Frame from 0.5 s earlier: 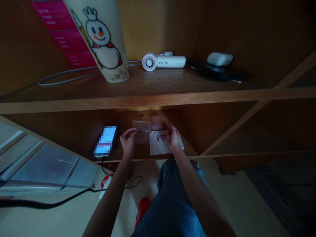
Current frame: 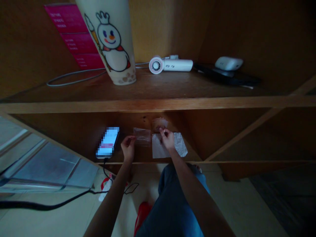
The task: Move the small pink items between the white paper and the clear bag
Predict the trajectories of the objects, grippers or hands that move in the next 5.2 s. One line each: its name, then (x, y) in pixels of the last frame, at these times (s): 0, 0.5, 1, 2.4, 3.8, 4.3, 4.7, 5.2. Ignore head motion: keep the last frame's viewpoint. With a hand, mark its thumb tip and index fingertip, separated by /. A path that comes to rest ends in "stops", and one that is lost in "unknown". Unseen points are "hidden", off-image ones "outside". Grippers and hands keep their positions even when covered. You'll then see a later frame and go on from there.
small clear plastic bag: (160, 124) (160, 124) (160, 124) (161, 124) (167, 128) (175, 130) (173, 132) (173, 133)
left hand: (134, 139)/(135, 138) (133, 140)/(133, 139) (139, 141)/(139, 138) (160, 128)/(162, 128) (160, 124)/(160, 123) (162, 123)/(162, 122) (176, 130)/(174, 132) (173, 131)/(173, 133)
right hand: (161, 129)/(163, 136) (164, 128)/(165, 134) (164, 128)/(164, 135) (160, 131)/(159, 134) (176, 130)/(173, 131) (176, 132)/(175, 133) (173, 135)/(173, 135) (174, 135)/(173, 136)

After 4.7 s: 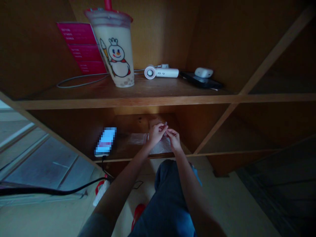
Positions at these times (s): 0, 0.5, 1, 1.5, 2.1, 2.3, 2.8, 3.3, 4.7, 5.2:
left hand: (168, 127)/(167, 129) (165, 128)/(166, 130) (164, 132)/(163, 132) (163, 132)/(162, 132) (164, 133)/(165, 133) (166, 133)/(168, 133) (159, 128)/(159, 125) (160, 123)/(161, 124) (162, 127)/(165, 125) (155, 126)/(158, 125)
right hand: (166, 131)/(166, 132) (167, 132)/(166, 132) (168, 133)/(167, 134) (171, 132)/(170, 132) (168, 132)/(163, 132) (167, 130)/(162, 133) (174, 127)/(168, 128) (172, 127)/(167, 126) (170, 128)/(166, 130) (169, 127)/(168, 133)

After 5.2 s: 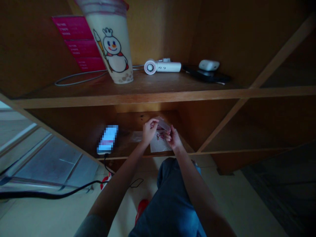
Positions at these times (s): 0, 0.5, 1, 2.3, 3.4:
small clear plastic bag: (163, 124) (146, 124) (141, 136) (144, 135) (143, 135)
left hand: (157, 124)/(160, 122) (140, 123)/(138, 125) (135, 133)/(132, 132) (151, 138)/(147, 131) (151, 138)/(146, 131)
right hand: (171, 125)/(170, 131) (170, 122)/(168, 130) (161, 124)/(160, 128) (160, 124)/(159, 130) (179, 128)/(178, 130)

